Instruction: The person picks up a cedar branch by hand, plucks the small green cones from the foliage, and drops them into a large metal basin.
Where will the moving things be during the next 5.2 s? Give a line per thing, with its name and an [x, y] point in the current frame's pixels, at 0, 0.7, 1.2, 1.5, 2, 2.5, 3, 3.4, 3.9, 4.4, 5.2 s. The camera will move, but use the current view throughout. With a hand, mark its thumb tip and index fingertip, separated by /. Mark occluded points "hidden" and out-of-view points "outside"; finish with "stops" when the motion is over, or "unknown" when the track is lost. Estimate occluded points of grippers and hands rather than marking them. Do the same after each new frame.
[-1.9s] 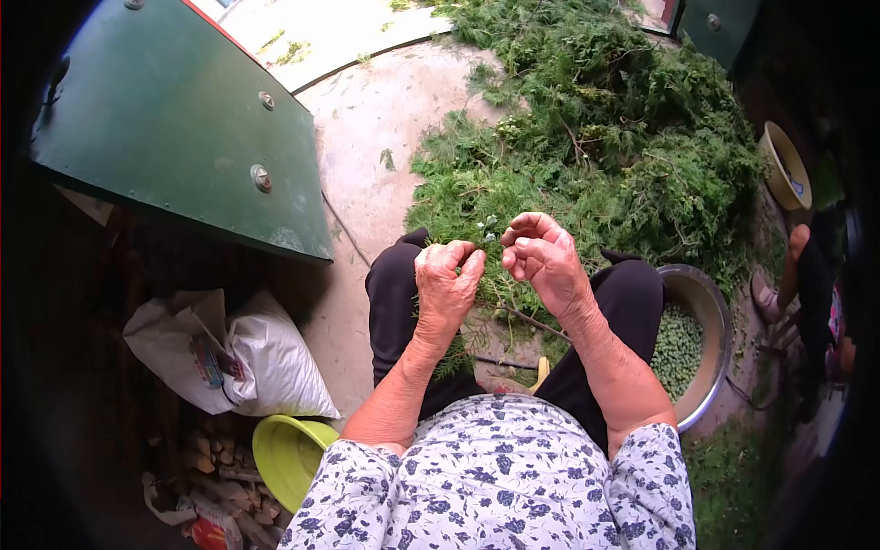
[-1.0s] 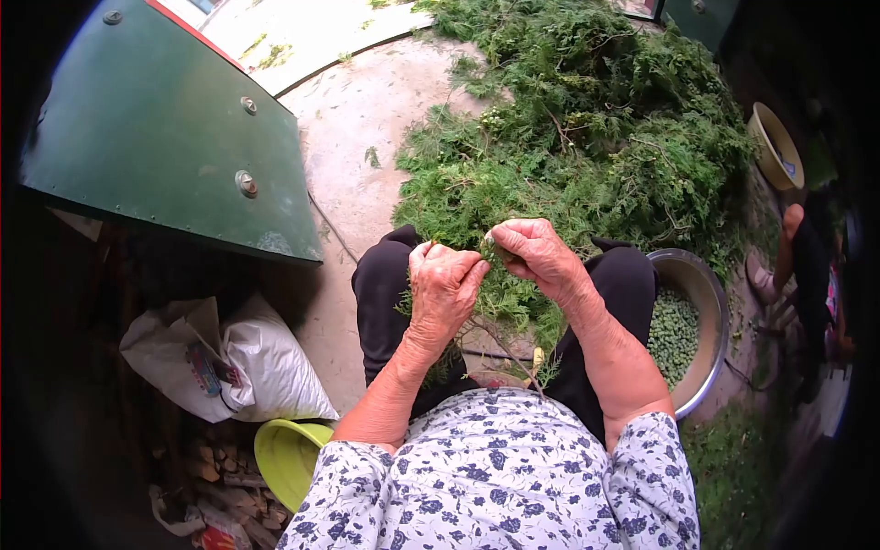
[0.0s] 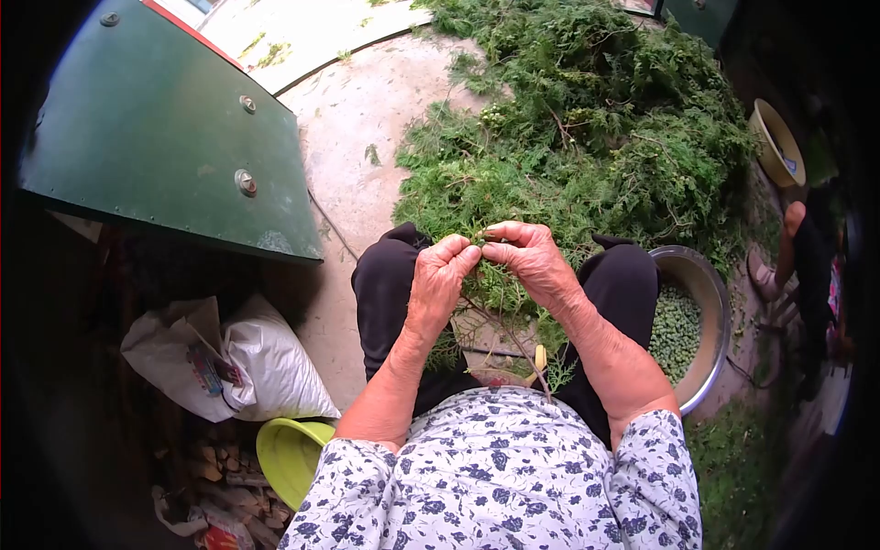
large cedar branch with long stem: [484, 289] [473, 286] [479, 281] [483, 275] [492, 233] [494, 220] [484, 234] [483, 243] [488, 247] [495, 252] [492, 253]
handful of small green cones: [595, 217] [673, 222] hidden hidden hidden hidden hidden hidden hidden hidden hidden
left hand: [477, 251]/[473, 262] [427, 217]/[433, 227] [420, 208]/[428, 216] [447, 212]/[446, 211] [453, 230]/[437, 204] [474, 224]/[478, 215] [503, 225]/[494, 203] [491, 222]/[492, 212] [501, 236]/[502, 228] [509, 258]/[510, 248] [501, 264]/[498, 250]
right hand: [486, 249]/[480, 237] [675, 222]/[674, 209] [703, 289]/[700, 279] [564, 288]/[564, 289] [511, 249]/[509, 246] [508, 254]/[507, 236] [495, 271]/[493, 251] [502, 272]/[498, 262] [518, 265]/[521, 261] [528, 249]/[534, 237] [576, 213]/[566, 216]

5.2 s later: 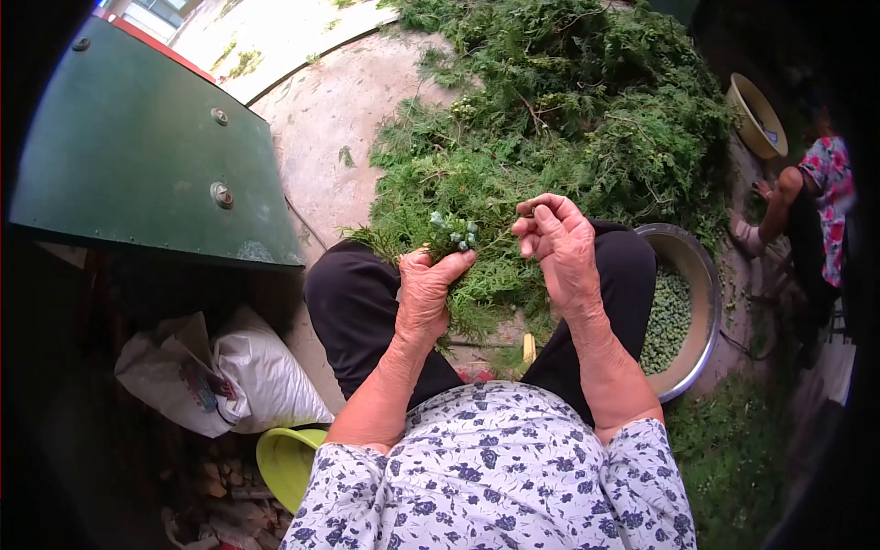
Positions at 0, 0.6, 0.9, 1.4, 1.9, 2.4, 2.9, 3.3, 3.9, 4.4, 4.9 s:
handful of small green cones: hidden hidden hidden [499, 235] [499, 236] [499, 238] [499, 239] [510, 239] [527, 239] [498, 252] hidden
left hand: [471, 255]/[467, 241] [484, 263]/[481, 251] [480, 262]/[477, 244] [482, 259]/[481, 247] [486, 262]/[483, 248] [484, 260]/[482, 253] [483, 257]/[480, 243] [471, 254]/[469, 239] [480, 255]/[478, 242] [480, 262]/[481, 249] [473, 257]/[479, 253]
right hand: [544, 196]/[535, 200] [498, 232]/[493, 230] [520, 215]/[510, 213] [501, 236]/[495, 234] [484, 251]/[488, 240] [518, 227]/[510, 220] [508, 229]/[498, 233] [502, 236]/[497, 233] [522, 224]/[511, 214] [487, 260]/[485, 248] [500, 244]/[495, 241]

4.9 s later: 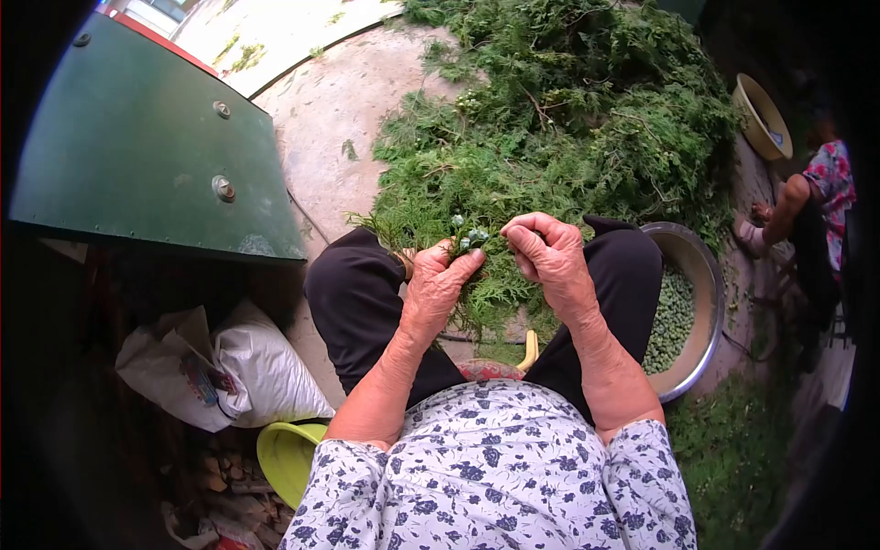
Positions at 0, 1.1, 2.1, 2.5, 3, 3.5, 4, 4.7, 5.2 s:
large cedar branch with long stem: [463, 243] [471, 250] [467, 253] [468, 249] [469, 252] [461, 250] [457, 240] [406, 235] [398, 219]
handful of small green cones: hidden hidden hidden hidden [520, 273] [542, 239] [627, 251] [695, 263] hidden
left hand: [479, 253]/[484, 249] [493, 267]/[487, 265] [483, 263]/[480, 256] [485, 254]/[483, 250] [489, 262]/[487, 253] [486, 249]/[486, 252] [497, 264]/[497, 257] [365, 212]/[404, 223] [326, 183]/[353, 197]
right hand: [506, 241]/[501, 237] [497, 250]/[496, 239] [498, 260]/[495, 243] [504, 251]/[508, 239] [503, 240]/[495, 241] [544, 205]/[535, 206] [489, 260]/[481, 245] [697, 256]/[698, 247] [719, 291]/[718, 277]

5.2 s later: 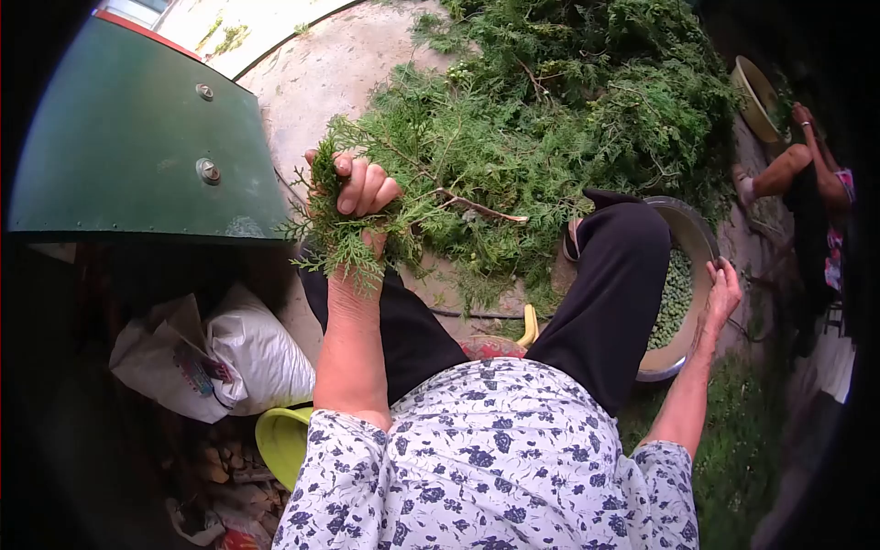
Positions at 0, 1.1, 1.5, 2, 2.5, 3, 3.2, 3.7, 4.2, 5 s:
large cedar branch with long stem: [392, 192] [487, 41] [466, 89] outside hidden hidden hidden hidden hidden hidden
small forked cedar branch with cones: hidden hidden [425, 141] [425, 141] [425, 141] [425, 141] [428, 146] [447, 115] [444, 38] [446, 37]
left hand: [311, 156]/[341, 170] [316, 63]/[346, 62] [326, 76]/[340, 77] [299, 77]/[308, 73] [280, 83]/[291, 77] [284, 81]/[295, 76] [289, 77]/[302, 71] [298, 73]/[311, 67] [419, 72]/[424, 71] [450, 54]/[460, 62]
right hand: [721, 271]/[721, 257] [536, 141]/[528, 149] [520, 157]/[520, 159] outside [503, 104]/[498, 107] [445, 150]/[445, 139] [440, 155]/[445, 139] [471, 104]/[478, 103] [487, 43]/[485, 45] [478, 38]/[471, 43]

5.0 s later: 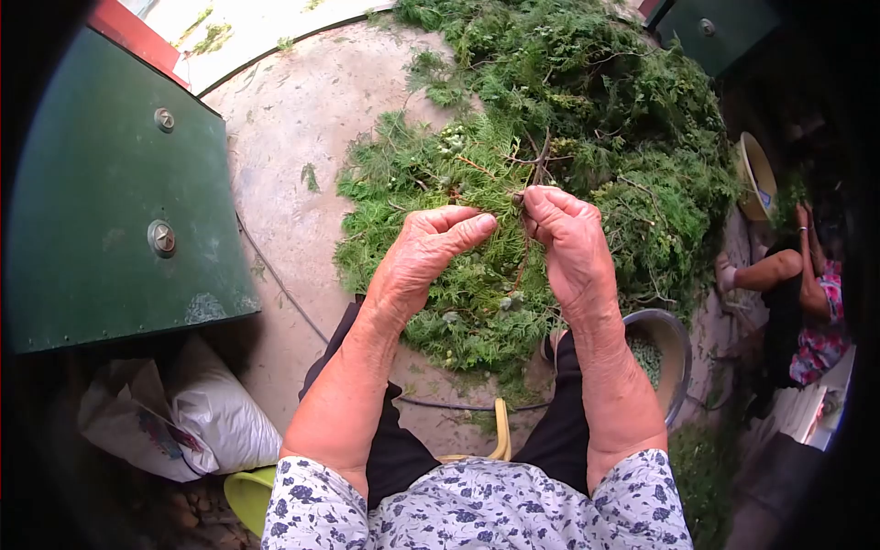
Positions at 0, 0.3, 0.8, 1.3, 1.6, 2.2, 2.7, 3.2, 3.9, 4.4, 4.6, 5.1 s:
small forked cedar branch with cones: [495, 199] [482, 209] [417, 205] [416, 199] [411, 192] [403, 189] [406, 189] [408, 189] [430, 190] [389, 184] [404, 186] [437, 187]
handful of small green cones: hidden hidden hidden hidden hidden [490, 217] [520, 215] [510, 212] [527, 214] [558, 225] [551, 223] [539, 253]
left hand: [491, 219]/[497, 221] [521, 249]/[522, 234] [479, 212]/[476, 216] [480, 220]/[476, 207] [476, 208]/[469, 204] [460, 194]/[449, 196] [471, 206]/[458, 196] [467, 204]/[453, 192] [481, 215]/[467, 194] [434, 194]/[419, 176] [448, 198]/[435, 180] [492, 222]/[476, 197]
right hand: [532, 193]/[518, 192] [520, 199]/[503, 196] [532, 190]/[527, 196] [495, 223]/[498, 225] [516, 205]/[505, 208] [492, 223]/[494, 208] [532, 193]/[517, 197] [512, 210]/[506, 207] [542, 196]/[520, 199] [562, 190]/[540, 200] [564, 184]/[539, 189] [531, 217]/[511, 216]

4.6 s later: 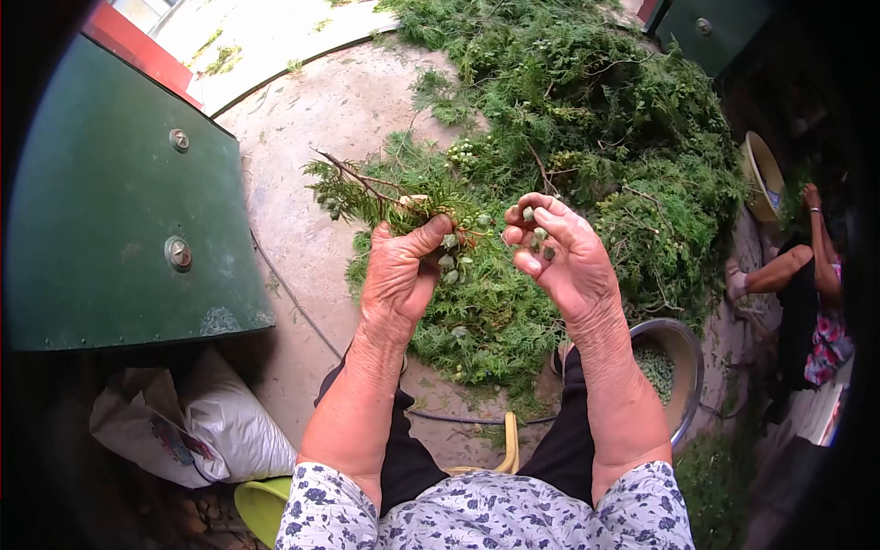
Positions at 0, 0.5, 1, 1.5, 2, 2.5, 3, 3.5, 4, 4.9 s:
small forked cedar branch with cones: [396, 205] [421, 205] [424, 207] [396, 208] [407, 208] [419, 211] [388, 211] [375, 215] [390, 211] [374, 212]
handful of small green cones: [538, 235] [527, 264] [520, 266] [548, 245] [526, 249] [525, 246] [529, 271] [514, 282] [499, 293] [498, 269]
left hand: [439, 215]/[427, 199] [479, 236]/[464, 213] [480, 232]/[467, 215] [460, 216]/[444, 217] [473, 218]/[460, 213] [490, 229]/[481, 227] [451, 209]/[443, 210] [435, 203]/[422, 209] [452, 206]/[442, 213] [449, 205]/[435, 210]
right hand: [549, 197]/[525, 202] [518, 230]/[500, 230] [511, 242]/[503, 237] [553, 222]/[542, 215] [541, 223]/[524, 225] [499, 241]/[501, 237] [520, 233]/[512, 232] [484, 265]/[483, 268] [480, 251]/[479, 255] [496, 246]/[487, 252]

